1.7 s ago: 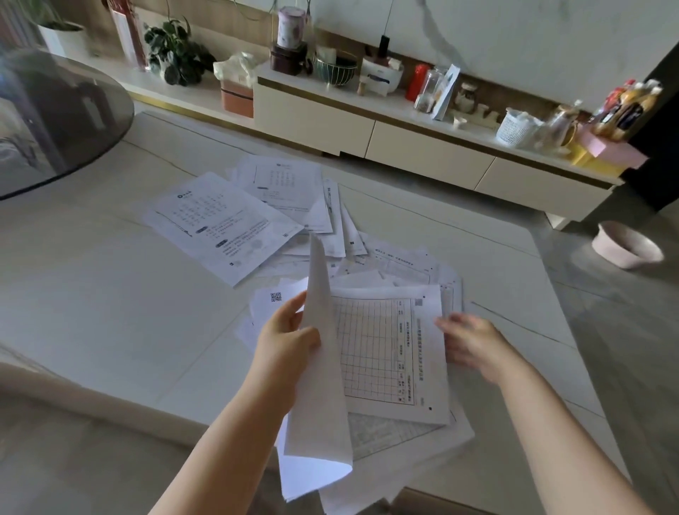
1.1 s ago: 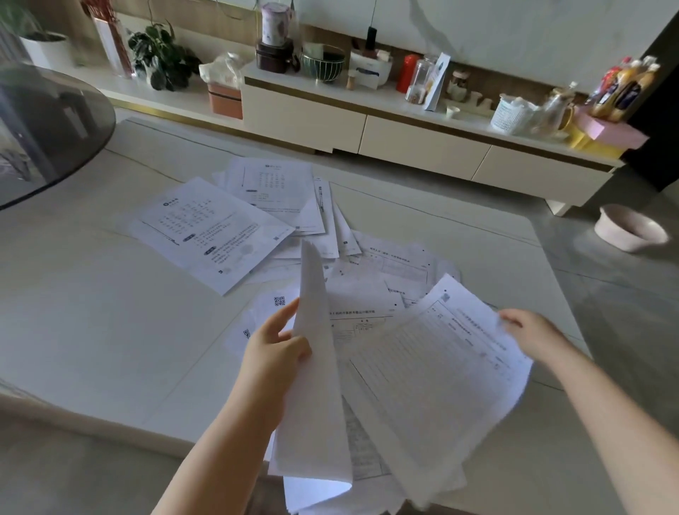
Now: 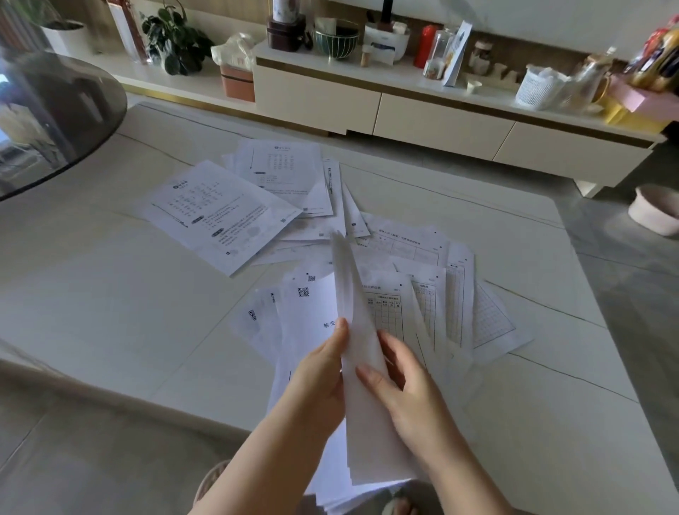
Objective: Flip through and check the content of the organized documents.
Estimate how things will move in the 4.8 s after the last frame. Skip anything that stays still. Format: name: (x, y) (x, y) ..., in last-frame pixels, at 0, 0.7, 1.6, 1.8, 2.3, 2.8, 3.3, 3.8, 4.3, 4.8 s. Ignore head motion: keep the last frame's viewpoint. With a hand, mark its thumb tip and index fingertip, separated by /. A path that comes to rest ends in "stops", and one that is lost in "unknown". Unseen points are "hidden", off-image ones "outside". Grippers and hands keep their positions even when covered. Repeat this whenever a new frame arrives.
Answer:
stack of contract papers: (361, 361) (360, 369) (332, 362) (329, 360) (345, 376) (340, 378) (325, 367) (341, 370) (360, 358) (361, 371)
sheet with grid table: hidden (407, 353) (398, 324) (397, 328) (403, 334) (446, 303) (388, 340) (393, 339) hidden hidden
left hand: (344, 320)/(376, 346) (333, 320)/(349, 333) (300, 284)/(312, 298) (292, 286)/(305, 300) (315, 296)/(326, 312) (326, 311)/(337, 313) (306, 302)/(316, 299) (315, 308)/(328, 304) (366, 321)/(387, 330) (329, 306)/(342, 314)
right hand: (355, 365)/(367, 329) (444, 372)/(440, 345) (433, 267)/(417, 250) (439, 309)/(450, 286) (457, 361)/(470, 350) (532, 318)/(524, 309) (446, 266)/(447, 274) (427, 315)/(446, 295) (361, 360)/(372, 329) (449, 353)/(450, 364)

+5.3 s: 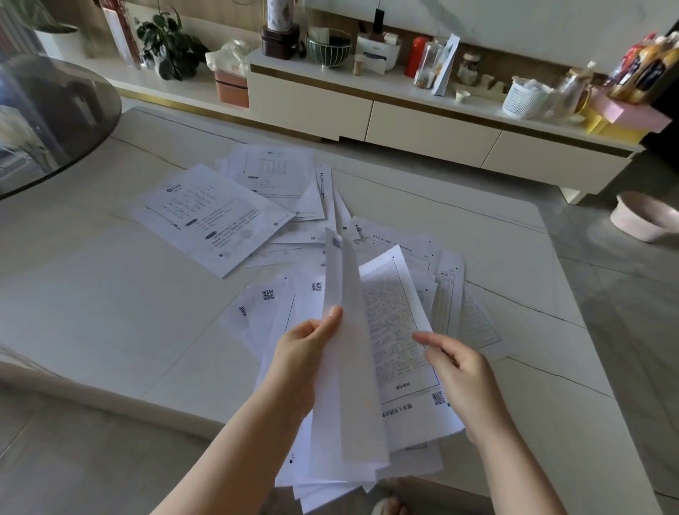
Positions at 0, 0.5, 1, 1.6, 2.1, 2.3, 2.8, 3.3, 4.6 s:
stack of contract papers: (348, 372) (336, 369) (328, 372) (327, 359) (316, 340) (311, 334) (321, 333) (352, 357) (431, 350)
sheet with dense framed text: (401, 340) (410, 352) (411, 371) (398, 378) (389, 363) (372, 356) (367, 370) (432, 376) hidden
left hand: (344, 307)/(342, 330) (313, 316)/(321, 318) (392, 367)/(368, 327) (271, 396)/(321, 358) (245, 313)/(264, 313) (259, 314)/(276, 329) (289, 337)/(309, 323) (355, 406)/(362, 376) (377, 338)/(341, 284)
right hand: (425, 347)/(412, 331) (416, 351)/(414, 340) (406, 377)/(410, 344) (413, 379)/(411, 348) (430, 300)/(397, 285) (405, 292)/(391, 259) (375, 391)/(372, 336) (450, 371)/(466, 350) (471, 341)/(501, 315)

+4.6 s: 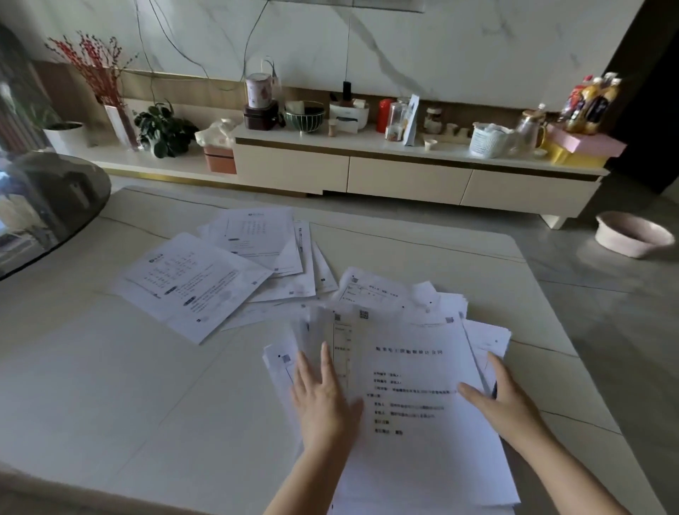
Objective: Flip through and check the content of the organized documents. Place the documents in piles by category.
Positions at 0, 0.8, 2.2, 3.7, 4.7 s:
stack of contract papers: (414, 398) (406, 380) (392, 404) (353, 417) (363, 356)
left hand: (356, 391)/(315, 337) (317, 360)/(306, 308) (329, 373)/(321, 377) (302, 407)/(304, 390) (308, 319)/(302, 297)
right hand: (455, 384)/(484, 352) (444, 365)/(470, 323) (428, 388)/(449, 352) (394, 414)/(390, 405) (446, 349)/(442, 297)

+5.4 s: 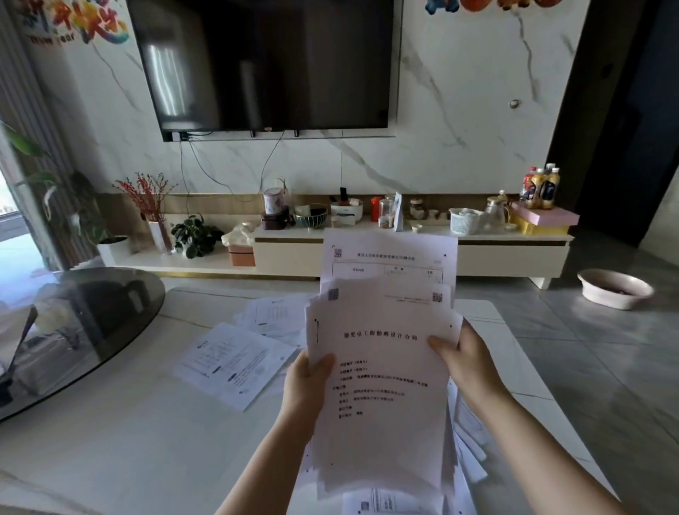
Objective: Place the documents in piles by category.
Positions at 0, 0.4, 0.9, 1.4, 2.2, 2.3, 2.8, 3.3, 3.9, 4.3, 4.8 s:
stack of contract papers: (382, 388) (389, 386) (386, 375) (404, 396) (399, 418) (399, 419) (398, 442) (394, 432) (389, 435) (398, 394) (397, 397)
left hand: (330, 356)/(332, 352) (352, 371)/(334, 361) (340, 380)/(340, 381) (358, 398)/(356, 383) (356, 415)/(343, 408) (358, 420)/(355, 418) (349, 454)/(345, 445) (358, 453)/(354, 446) (346, 452)/(341, 448) (342, 392)/(340, 384) (358, 391)/(347, 374)
right hand: (429, 336)/(428, 315) (424, 370)/(431, 350) (420, 387)/(418, 370) (446, 422)/(442, 408) (446, 439)/(437, 428) (444, 438)/(435, 426) (444, 459)/(437, 440) (433, 436)/(431, 429) (417, 418)/(423, 411) (432, 395)/(434, 390) (423, 388)/(445, 384)

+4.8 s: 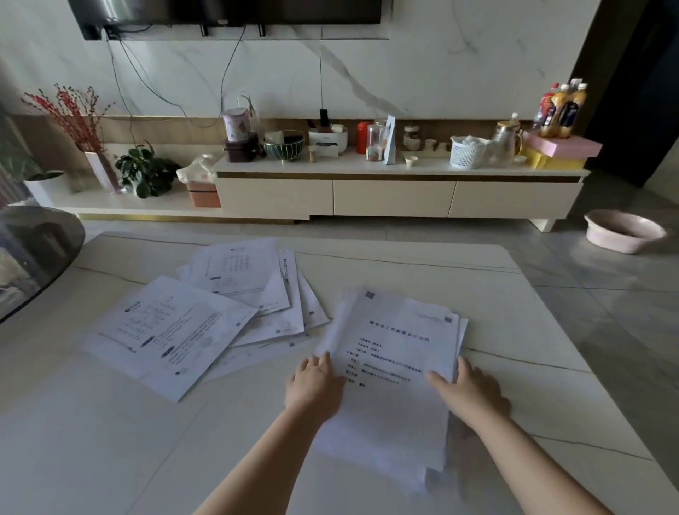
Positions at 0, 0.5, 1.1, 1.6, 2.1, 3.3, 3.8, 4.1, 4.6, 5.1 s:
stack of contract papers: (393, 377) (422, 420) (398, 426) (376, 441) (374, 403) (415, 365) (412, 371) (409, 362) (411, 351) (404, 346)
left hand: (340, 371)/(325, 347) (337, 421)/(328, 394) (339, 401)/(337, 394) (310, 423)/(317, 410) (324, 407)/(295, 399) (334, 259)/(315, 275) (331, 257)/(306, 263) (388, 338)/(342, 307) (377, 333)/(348, 297) (344, 350)/(351, 351)
right hand: (428, 366)/(455, 357) (473, 415)/(498, 408) (443, 413)/(452, 397) (408, 430)/(429, 403) (426, 393)/(415, 367) (543, 310)/(626, 215) (544, 316)/(531, 275) (513, 341)/(515, 319) (503, 331)/(507, 305) (482, 355)/(473, 359)

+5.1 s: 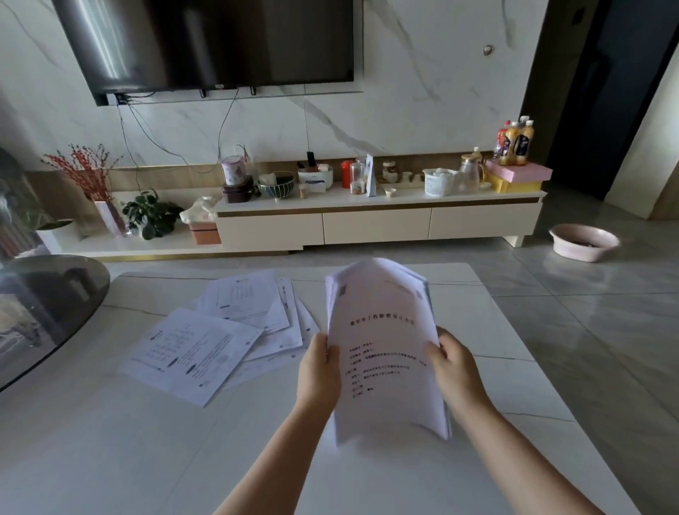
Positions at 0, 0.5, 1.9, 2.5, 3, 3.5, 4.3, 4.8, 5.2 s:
stack of contract papers: (384, 350) (391, 342) (442, 369) stops
pile of poem worksheets: (221, 334) (221, 334) (221, 334) (231, 328) (250, 333) (271, 384) (271, 358) (252, 323) (252, 356)
left hand: (332, 348)/(336, 348) (332, 361)/(328, 365) (245, 381)/(249, 365) (234, 343)/(221, 329) (242, 354)/(240, 333) (271, 409)/(269, 382) (204, 398)/(209, 384) (184, 340)/(183, 352) (200, 366)/(193, 348)
right hand: (427, 343)/(419, 345) (433, 355)/(434, 346) (350, 349)/(344, 340) (290, 312)/(305, 307) (281, 307)/(302, 305) (299, 375)/(308, 363) (320, 369)/(320, 338) (310, 319)/(305, 307) (295, 324)/(305, 300)

